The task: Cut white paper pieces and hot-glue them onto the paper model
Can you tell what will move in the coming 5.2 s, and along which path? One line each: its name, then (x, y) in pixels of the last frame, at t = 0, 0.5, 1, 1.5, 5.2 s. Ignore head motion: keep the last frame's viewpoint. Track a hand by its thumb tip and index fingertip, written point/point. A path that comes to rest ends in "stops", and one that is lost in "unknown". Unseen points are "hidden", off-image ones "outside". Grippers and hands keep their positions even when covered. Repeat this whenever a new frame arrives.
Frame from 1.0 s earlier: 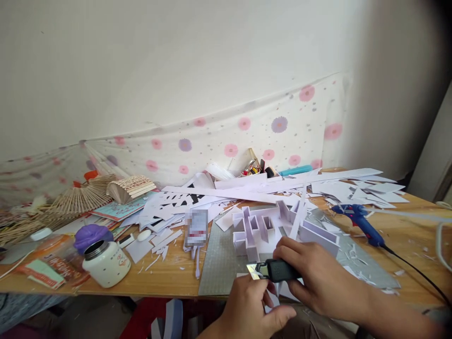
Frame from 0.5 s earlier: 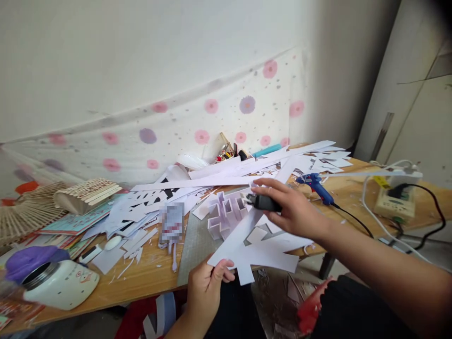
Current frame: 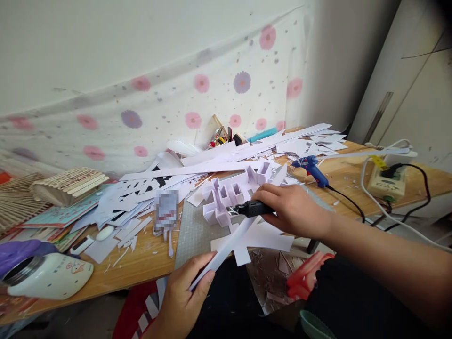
black utility knife: (254, 208) (268, 186) (254, 206) (259, 192) (241, 222)
long white paper strip: (238, 234) (212, 242) (214, 251) (201, 224) (209, 269)
left hand: (212, 271)/(218, 257) (163, 283)/(172, 271) (180, 275)/(188, 262) (159, 247)/(161, 245) (203, 264)/(198, 250)
right hand: (263, 209)/(254, 204) (264, 194)/(266, 192) (258, 218)/(260, 216) (267, 205)/(265, 204) (233, 227)/(228, 219)

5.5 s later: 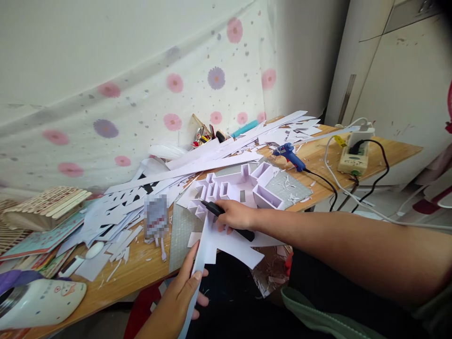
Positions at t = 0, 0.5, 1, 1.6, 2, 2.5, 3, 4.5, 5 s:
black utility knife: (227, 219) (230, 212) (239, 202) (238, 204) (221, 199) (226, 194) (217, 197) (238, 181) (255, 167)
long white paper strip: (198, 266) (194, 263) (199, 254) (201, 253) (200, 256) (202, 253) (198, 257) (221, 261) (211, 270)
left hand: (195, 264)/(192, 248) (198, 252)/(196, 235) (197, 262)/(194, 230) (196, 271)/(194, 235) (193, 268)/(192, 235) (199, 275)/(193, 236) (192, 280)/(196, 236) (198, 291)/(200, 239) (205, 281)/(201, 229)
right hand: (219, 225)/(214, 218) (220, 214)/(216, 208) (224, 198)/(222, 196) (227, 196)/(215, 181) (230, 190)/(215, 175) (207, 214)/(221, 211) (208, 214)/(223, 224) (210, 191)/(202, 180) (223, 168)/(216, 160)

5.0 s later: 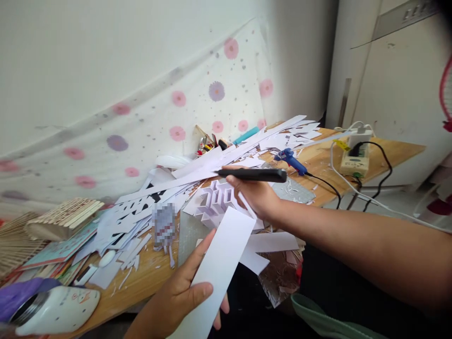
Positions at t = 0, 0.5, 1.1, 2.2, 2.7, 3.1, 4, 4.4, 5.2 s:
black utility knife: (253, 174) (238, 190) (234, 209) (269, 170) (266, 179) stops
long white paper strip: (214, 271) (116, 255) (124, 239) hidden hidden hidden hidden hidden hidden
small white paper rectangle: (246, 204) (237, 213) (227, 222) (207, 190) (205, 191) (204, 191) (195, 184) (198, 185) (199, 185)
blue hot glue gun: (289, 158) (289, 158) (289, 158) (289, 158) (289, 158) (284, 148) (226, 183) (227, 183) (231, 179)
left hand: (210, 284)/(205, 235) (130, 232)/(122, 221) (230, 219)/(229, 226) (200, 186)/(201, 191) unknown
right hand: (223, 176)/(217, 169) (218, 195)/(214, 186) (219, 211)/(208, 191) (266, 167)/(255, 168) (292, 168)/(299, 167) (277, 155)/(280, 157) (225, 195)/(228, 195) (227, 194)/(231, 194) (229, 190)/(232, 189)

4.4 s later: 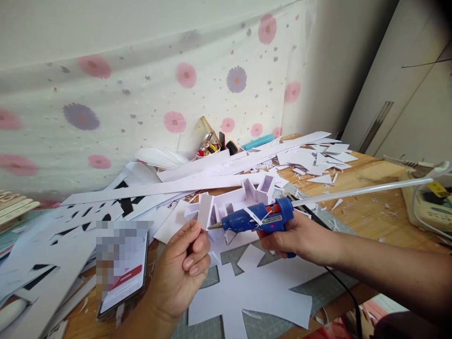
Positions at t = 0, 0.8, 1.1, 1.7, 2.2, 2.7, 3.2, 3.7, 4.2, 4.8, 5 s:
small white paper rectangle: (205, 212) (208, 214) (210, 215) (220, 229) (221, 234) (220, 234) (216, 226) (251, 264) (228, 240) (245, 263) (252, 269)
blue hot glue gun: (258, 218) (264, 212) (270, 204) (281, 200) (285, 204) (286, 206) (286, 189) (221, 205) (199, 203) (208, 213) (205, 212)
left hand: (204, 226)/(192, 239) (209, 228)/(195, 239) (209, 229)/(196, 239) (213, 237)/(204, 239) (215, 238)/(203, 243) (213, 238)/(202, 242) (210, 234)/(203, 235) (242, 274)/(239, 269) (223, 253)/(218, 251) (238, 266)/(232, 268) (239, 270)/(234, 269)
right hand: (263, 246)/(269, 244) (267, 238)/(270, 233) (270, 230)/(274, 228) (284, 230)/(282, 229) (293, 234)/(290, 228) (296, 238)/(297, 230) (283, 218)/(276, 217) (230, 204)/(219, 227) (255, 192)/(249, 199) (261, 189)/(265, 201) (261, 187)/(267, 204)

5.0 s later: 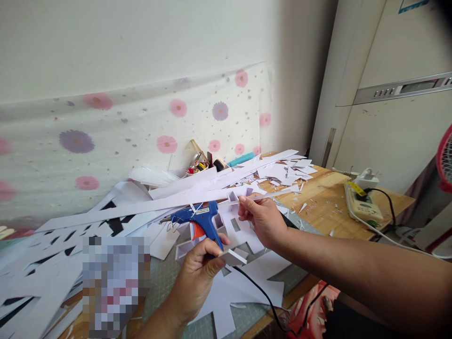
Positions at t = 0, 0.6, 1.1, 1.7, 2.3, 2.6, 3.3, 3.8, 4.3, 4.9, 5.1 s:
small white paper rectangle: (234, 257) (241, 274) (243, 282) (246, 273) (194, 224) (200, 230) (203, 232) (201, 230) (194, 229) (196, 245) (198, 240)
blue hot glue gun: (198, 218) (195, 224) (205, 217) (211, 212) (255, 196) (253, 206) (252, 210) (253, 211) (262, 206) (266, 201) (266, 200)
left hand: (224, 258)/(221, 260) (228, 270)/(227, 275) (231, 274)/(229, 278) (236, 270)/(230, 275) (189, 233)/(190, 235) (194, 234)/(194, 238) (195, 235)/(196, 241) (193, 234)/(193, 240) (187, 234)/(182, 238) (193, 241)/(190, 240) (193, 236)/(192, 234)
right hand: (238, 196)/(245, 209) (237, 196)/(238, 202) (224, 264)/(215, 245) (223, 248)/(221, 239) (251, 222)/(247, 216) (253, 234)/(252, 230) (256, 236)/(259, 230) (259, 238)/(262, 230) (265, 231)/(271, 228) (270, 225)/(273, 219) (270, 223)/(274, 217)

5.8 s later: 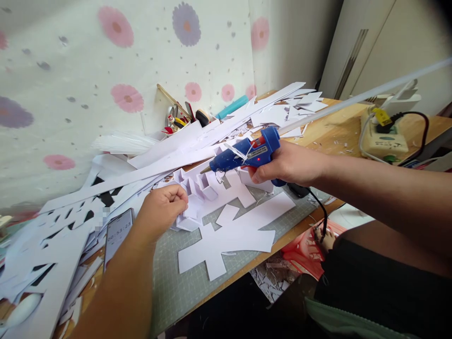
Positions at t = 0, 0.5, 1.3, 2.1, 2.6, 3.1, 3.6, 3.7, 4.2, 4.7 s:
small white paper rectangle: (186, 202) (190, 208) (191, 213) stops
left hand: (183, 206)/(185, 206) (185, 207)/(190, 208) (184, 209)/(191, 212) (186, 210)/(193, 214) (186, 211)/(193, 214) (185, 211)/(193, 215) (185, 211)/(193, 215) (182, 211)/(193, 215) (174, 209)/(186, 212) (173, 211)/(187, 216)

